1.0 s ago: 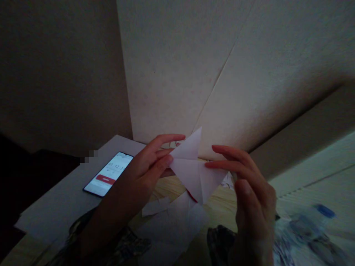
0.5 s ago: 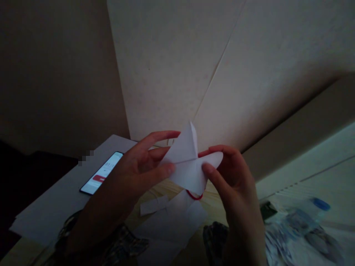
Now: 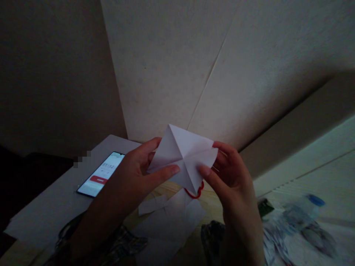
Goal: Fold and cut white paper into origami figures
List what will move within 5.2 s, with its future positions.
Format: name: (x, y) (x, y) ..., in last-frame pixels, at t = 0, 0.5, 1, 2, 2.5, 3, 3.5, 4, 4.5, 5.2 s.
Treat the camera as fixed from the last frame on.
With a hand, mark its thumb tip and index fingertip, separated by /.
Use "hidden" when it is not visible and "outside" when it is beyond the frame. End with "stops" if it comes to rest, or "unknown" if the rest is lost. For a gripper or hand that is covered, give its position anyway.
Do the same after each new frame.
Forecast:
folded white origami paper: (183, 157) (182, 160) (183, 163) (178, 170) (178, 178) (177, 178) (178, 172) (174, 177) (175, 181) (177, 180)
left hand: (184, 165)/(180, 150) (182, 165)/(163, 120) (179, 165)/(166, 122) (179, 165)/(175, 168) (181, 163)/(176, 161) (179, 160)/(178, 164) (171, 153)/(169, 152) (170, 155)/(171, 153) (167, 156)/(167, 160) (188, 173)/(181, 156)
right hand: (197, 166)/(210, 146) (194, 168)/(199, 160) (196, 167)/(198, 164) (192, 175)/(197, 187) (188, 178)/(192, 187) (190, 178)/(191, 184) (196, 174)/(197, 179) (199, 174)/(199, 180) (201, 175)/(202, 182) (202, 175)/(201, 184)

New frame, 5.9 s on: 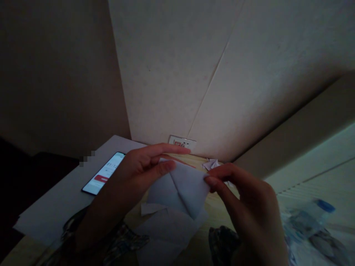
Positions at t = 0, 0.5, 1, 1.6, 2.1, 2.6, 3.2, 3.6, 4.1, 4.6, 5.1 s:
folded white origami paper: (180, 187) (181, 178) (177, 175) (182, 172) (195, 151) (186, 159) (196, 166) (197, 176) (194, 173) (192, 168) (182, 161)
left hand: (182, 159)/(190, 153) (190, 175)/(186, 145) (187, 169)/(184, 147) (185, 173)/(175, 143) (193, 165)/(195, 145) (178, 161)/(184, 148) (184, 156)/(187, 172) (187, 180)/(185, 175) (184, 161)/(181, 176) (186, 157)/(177, 180) (180, 156)/(187, 157)
right hand: (204, 177)/(206, 186) (207, 174)/(206, 183) (199, 173)/(197, 185) (206, 170)/(205, 184) (210, 163)/(205, 168) (202, 166)/(213, 145) (204, 164)/(222, 145) (206, 167)/(208, 167) (206, 166)/(204, 161) (214, 170)/(201, 146) (179, 179)/(178, 142)

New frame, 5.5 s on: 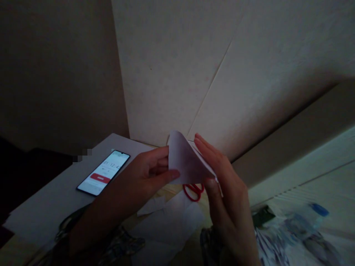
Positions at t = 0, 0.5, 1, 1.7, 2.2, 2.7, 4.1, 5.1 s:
folded white origami paper: (189, 162) (177, 156) (176, 156) (190, 168) (202, 159) (206, 160) (193, 156) (199, 164)
left hand: (189, 172)/(193, 161) (184, 165)/(188, 151) (183, 170)/(191, 152) (186, 177)/(187, 175) (192, 178)/(198, 175) (194, 178)/(198, 181) (183, 169)/(184, 182) (177, 170)/(176, 191)
right hand: (202, 177)/(191, 143) (197, 178)/(177, 156) (192, 183)/(169, 162) (191, 179)/(197, 177) (201, 167)/(208, 179) (202, 167)/(212, 179) (203, 167)/(202, 177) (200, 170)/(194, 173)

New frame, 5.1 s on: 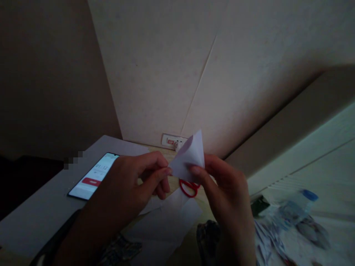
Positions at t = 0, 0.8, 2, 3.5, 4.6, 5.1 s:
folded white origami paper: (189, 160) (190, 173) (183, 171) (183, 175) (178, 182) (176, 191)
left hand: (168, 168)/(167, 189) (167, 174)/(163, 192) (166, 172)/(167, 182) (169, 179)/(168, 188) (177, 174)/(186, 188) (174, 182)/(184, 193)
right hand: (190, 167)/(185, 170) (193, 162)/(187, 169) (189, 165)/(191, 168) (190, 165)/(191, 164) (187, 163)/(192, 168) (189, 165)/(197, 182)

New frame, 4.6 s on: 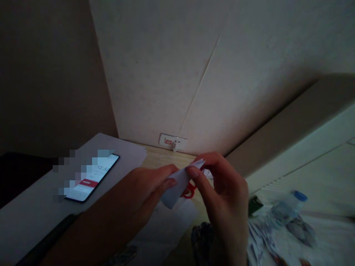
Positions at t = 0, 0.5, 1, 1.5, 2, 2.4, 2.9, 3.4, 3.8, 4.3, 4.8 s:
folded white origami paper: (179, 185) (176, 193) (178, 201) (181, 202) (172, 187) (175, 177) (170, 176) (167, 179) (163, 175) (170, 164) (165, 142)
left hand: (177, 176)/(186, 190) (174, 184)/(184, 195) (163, 191)/(170, 205) (178, 196)/(179, 217) (167, 179)/(169, 204) (173, 175)/(171, 204) (170, 177)/(167, 190) (166, 179)/(160, 192) (162, 176)/(158, 187) (169, 166)/(167, 170) (164, 141)/(160, 137)
right hand: (188, 165)/(193, 170) (190, 167)/(199, 185) (194, 168)/(194, 189) (189, 170)/(190, 187) (176, 176)/(187, 202) (178, 174)/(190, 208) (174, 178)/(179, 192) (174, 182)/(174, 192) (170, 183)/(172, 190) (188, 172)/(180, 171) (184, 171)/(198, 151)

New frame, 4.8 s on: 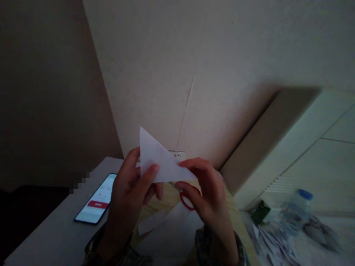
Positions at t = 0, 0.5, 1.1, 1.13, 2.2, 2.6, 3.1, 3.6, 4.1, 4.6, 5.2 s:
folded white origami paper: (160, 162) (157, 160) (158, 161) (158, 160) (170, 176) (165, 174) (170, 181) (170, 177) (178, 199) (173, 200) (171, 204)
left hand: (159, 161)/(156, 158) (156, 160)/(151, 148) (161, 163)/(150, 146) (161, 163)/(150, 146) (162, 175)/(165, 183) (160, 172)/(157, 184) (167, 182)/(167, 197) (167, 180)/(165, 198) (169, 184)/(174, 175) (169, 183)/(168, 192) (171, 187)/(171, 196)
right hand: (176, 182)/(182, 166) (182, 185)/(189, 174) (178, 182)/(185, 172) (178, 181)/(185, 172) (182, 175)/(183, 187) (180, 183)/(181, 187) (194, 172)/(196, 193) (189, 174)/(191, 183) (177, 185)/(179, 195) (179, 184)/(182, 193) (178, 188)/(181, 196)

